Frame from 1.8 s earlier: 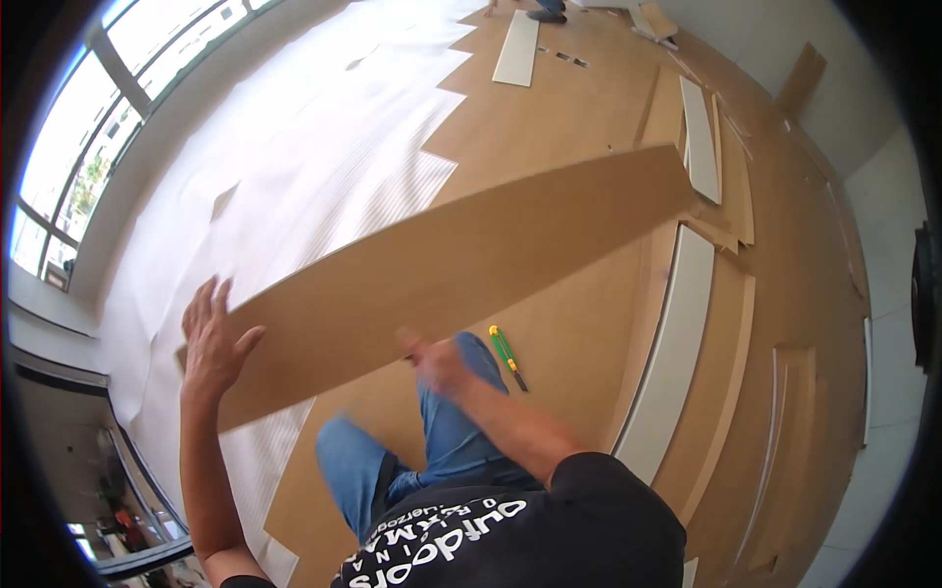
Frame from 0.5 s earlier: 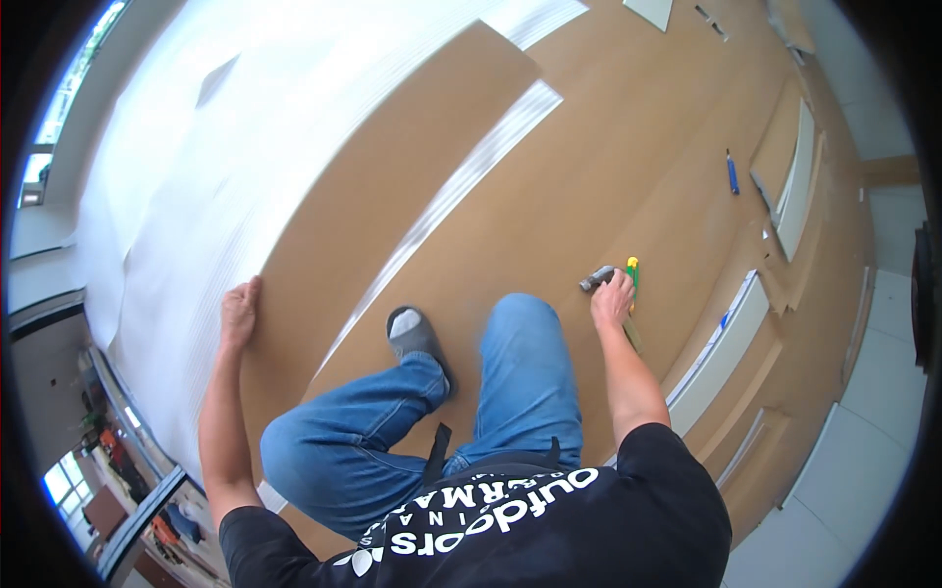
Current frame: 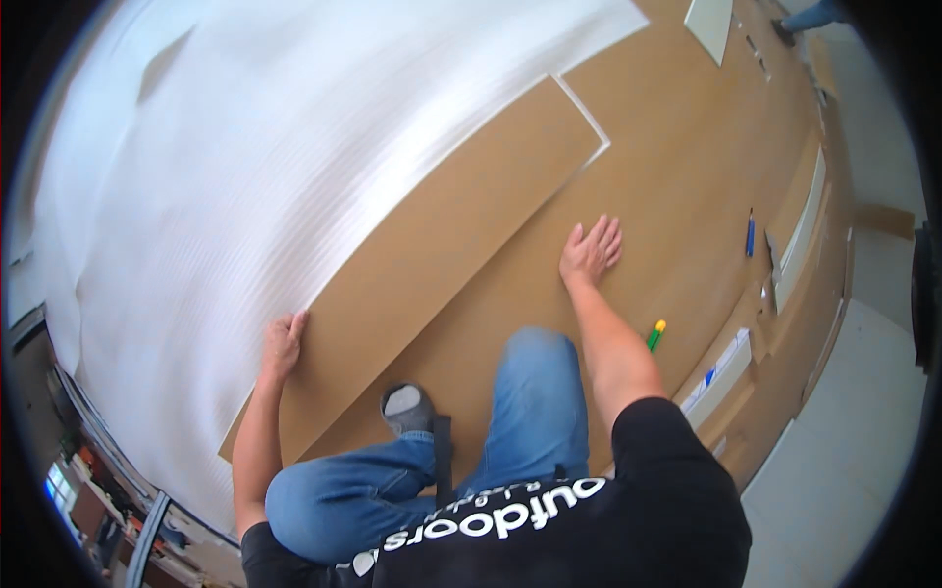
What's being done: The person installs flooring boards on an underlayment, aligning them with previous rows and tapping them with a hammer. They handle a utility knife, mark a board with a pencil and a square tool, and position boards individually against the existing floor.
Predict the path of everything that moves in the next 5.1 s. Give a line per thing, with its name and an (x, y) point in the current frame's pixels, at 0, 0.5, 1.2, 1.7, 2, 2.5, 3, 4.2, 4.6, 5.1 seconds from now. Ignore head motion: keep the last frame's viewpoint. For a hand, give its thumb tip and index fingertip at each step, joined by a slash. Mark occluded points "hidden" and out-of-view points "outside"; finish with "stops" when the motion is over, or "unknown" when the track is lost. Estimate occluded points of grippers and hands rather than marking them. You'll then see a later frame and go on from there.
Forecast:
wood-look flooring plank: (405, 265) (421, 265) (411, 256) (409, 266) (398, 278) (408, 270) (397, 290) (423, 257) (402, 275) (392, 273)
claw hammer with wooden handle: hidden hidden (633, 356) (633, 356) (633, 356) (633, 356) (633, 356) (633, 356) (631, 296) (608, 140)
left hand: (306, 320)/(298, 340) (316, 312)/(304, 334) (306, 309)/(295, 331) (304, 315)/(292, 339) (303, 317)/(297, 325) (329, 297)/(313, 315) (347, 324)/(319, 301) (347, 324)/(315, 288) (359, 325)/(337, 305) (348, 319)/(317, 285)

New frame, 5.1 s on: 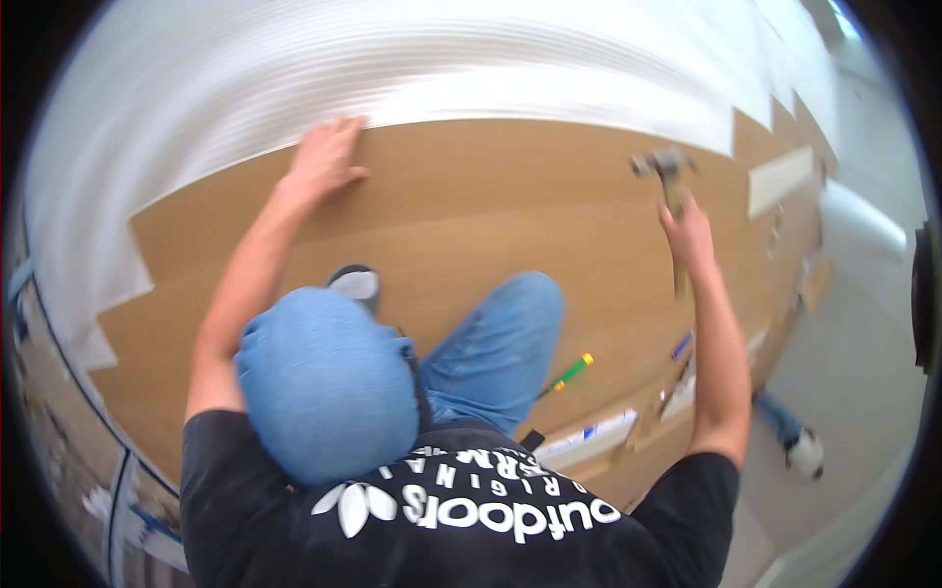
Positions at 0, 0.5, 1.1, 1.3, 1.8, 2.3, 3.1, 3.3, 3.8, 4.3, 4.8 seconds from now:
wood-look flooring plank: (434, 165) (465, 168) (469, 168) (468, 168) (465, 169) (464, 171) (442, 170) (414, 185) (352, 179) (317, 177) (326, 186)
claw hammer with wooden handle: (674, 206) (681, 121) (682, 122) (688, 108) (683, 117) (696, 115) (612, 284) (577, 321) (570, 330) stops
left hand: (358, 174)/(356, 121) (370, 188)/(379, 129) (367, 188)/(378, 128) (367, 187)/(378, 127) (366, 190)/(377, 128) (366, 189)/(380, 126) (379, 186)/(386, 128) (370, 183)/(376, 138) (227, 189)/(209, 173) (217, 188)/(201, 173) (212, 195)/(196, 178)
right hand: (664, 206)/(673, 196) (674, 124)/(672, 117) (672, 119)/(670, 108) (676, 117)/(678, 109) (675, 124)/(673, 113) (685, 119)/(683, 106) (606, 276)/(613, 272) (556, 323)/(556, 316) (479, 147)/(484, 117) (432, 132)/(430, 115) (428, 138)/(424, 120)

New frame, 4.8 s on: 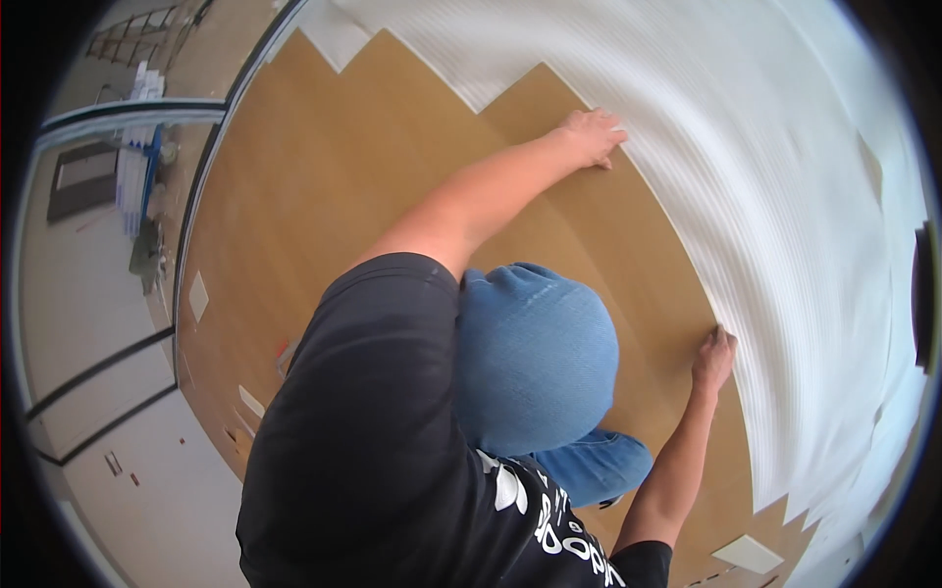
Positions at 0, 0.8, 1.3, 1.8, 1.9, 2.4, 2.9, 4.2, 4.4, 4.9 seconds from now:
wood-look flooring plank: (651, 276) (756, 399) (764, 387) (752, 403) (746, 407) (637, 467) stops
wood-look flooring plank: (604, 555) (604, 555) (604, 555) (604, 555) (604, 555) (604, 555) (379, 512) (378, 537) (386, 554) (421, 542)
left hand: (605, 166)/(610, 139) (577, 147)/(596, 129) (661, 220)/(664, 220) (660, 216)/(665, 217) (667, 215)/(671, 216) (719, 253)/(737, 256) (834, 343)/(861, 331) (696, 484)/(737, 478) (701, 469)/(735, 464) (633, 543)/(666, 536)
right hand: (709, 334)/(717, 322) (753, 390)/(768, 412) (726, 387)/(742, 396) (729, 384)/(745, 393) (731, 383)/(744, 392) (378, 467)/(371, 469) (351, 433)/(338, 439) (329, 427)/(334, 428) (351, 457)/(348, 453) (369, 480)/(369, 481)

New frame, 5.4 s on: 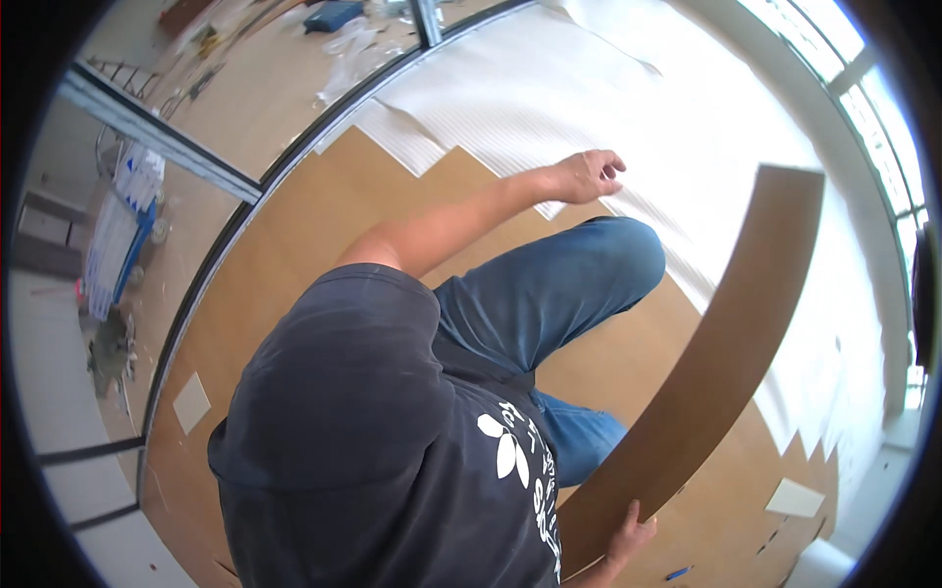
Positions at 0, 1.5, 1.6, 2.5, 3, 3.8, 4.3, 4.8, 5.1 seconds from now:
wood-look flooring plank: (706, 385) (490, 150) (482, 156) (508, 179) (528, 180) (565, 202) stops
wood-look flooring plank: hidden hidden hidden hidden hidden (463, 530) (481, 553) (498, 554) (513, 540)
left hand: (620, 187)/(618, 171) (428, 114)/(421, 129) (422, 117)/(416, 133) (469, 134)/(468, 120) (463, 132)/(468, 120) (549, 81)/(551, 78) (531, 156)/(559, 150) (442, 404)/(463, 409) (469, 384)/(491, 387)
right hand: (637, 501)/(643, 495) (567, 176)/(576, 193) (560, 176)/(569, 194) (566, 180)/(574, 177) (655, 351)/(670, 357) (385, 475)/(374, 492) (401, 471)/(393, 486) (435, 464)/(442, 478) (474, 442)/(480, 462)

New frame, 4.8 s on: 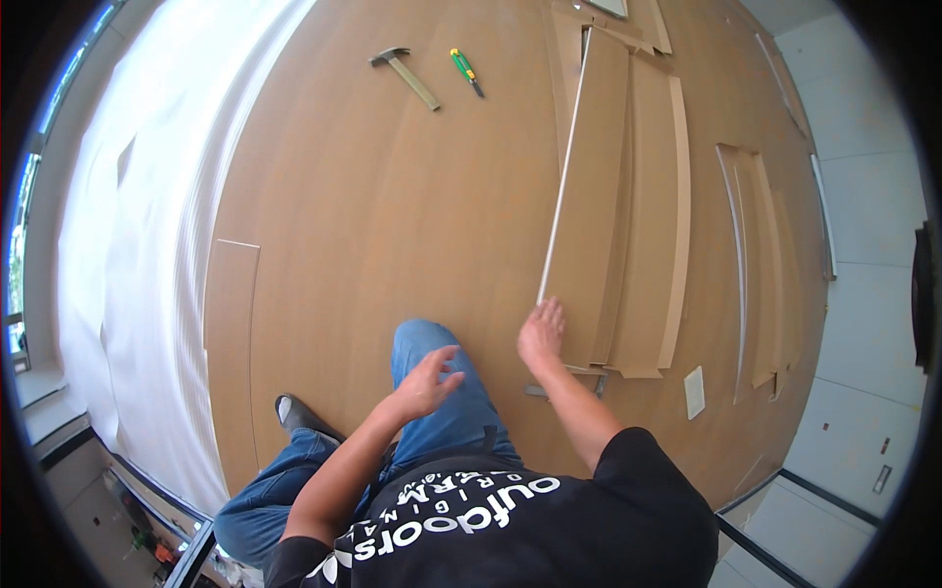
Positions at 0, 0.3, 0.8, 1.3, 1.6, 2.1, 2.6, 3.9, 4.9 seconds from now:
wood-look flooring plank: (592, 198) (569, 190) (540, 216) (545, 213) (528, 207) (538, 190) (433, 234) hidden (330, 460)
left hand: (454, 377)/(449, 349) (419, 364)/(411, 337) (327, 375)/(315, 357) (352, 388)/(340, 367) (384, 369)/(373, 348) (404, 370)/(394, 349) (359, 356)/(368, 350) outside (351, 533)/(358, 525)
right hand: (533, 319)/(545, 301) (490, 294)/(505, 274) (515, 312)/(534, 312) (517, 310)/(537, 311) (506, 299)/(507, 304) (517, 295)/(513, 298) (430, 322)/(409, 329) unknown

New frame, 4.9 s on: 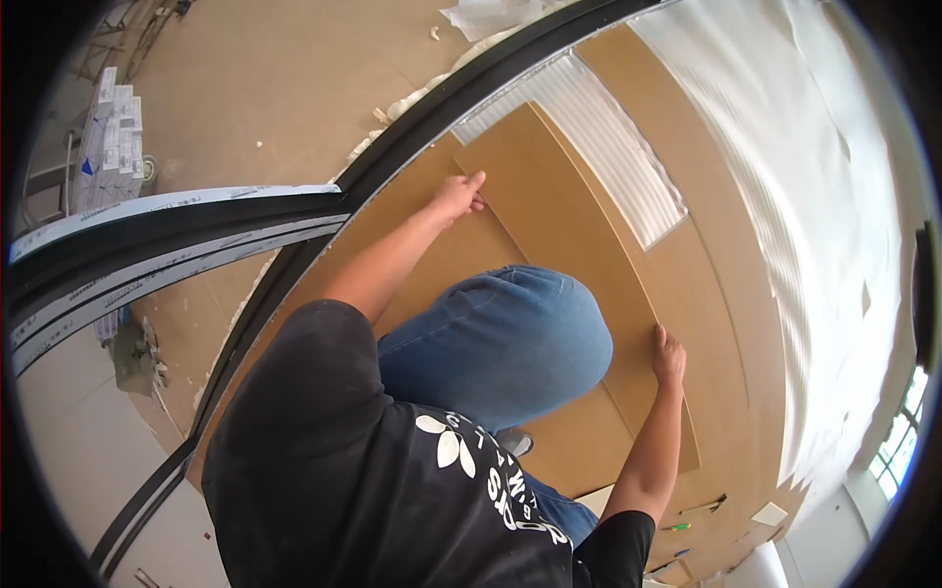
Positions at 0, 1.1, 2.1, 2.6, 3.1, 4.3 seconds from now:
wood-look flooring plank: (596, 257) (589, 259) (592, 256) (608, 272) (635, 327) (635, 327)
left hand: (487, 173)/(486, 191) (506, 179)/(511, 145) (506, 176)/(508, 143) (493, 178)/(504, 147) (501, 173)/(510, 145) (463, 225)/(464, 207)
right hand: (659, 333)/(661, 339) (631, 347)/(648, 372) (638, 347)/(649, 374) (624, 351)/(639, 372) (644, 447)/(643, 446) (490, 473)/(486, 476)

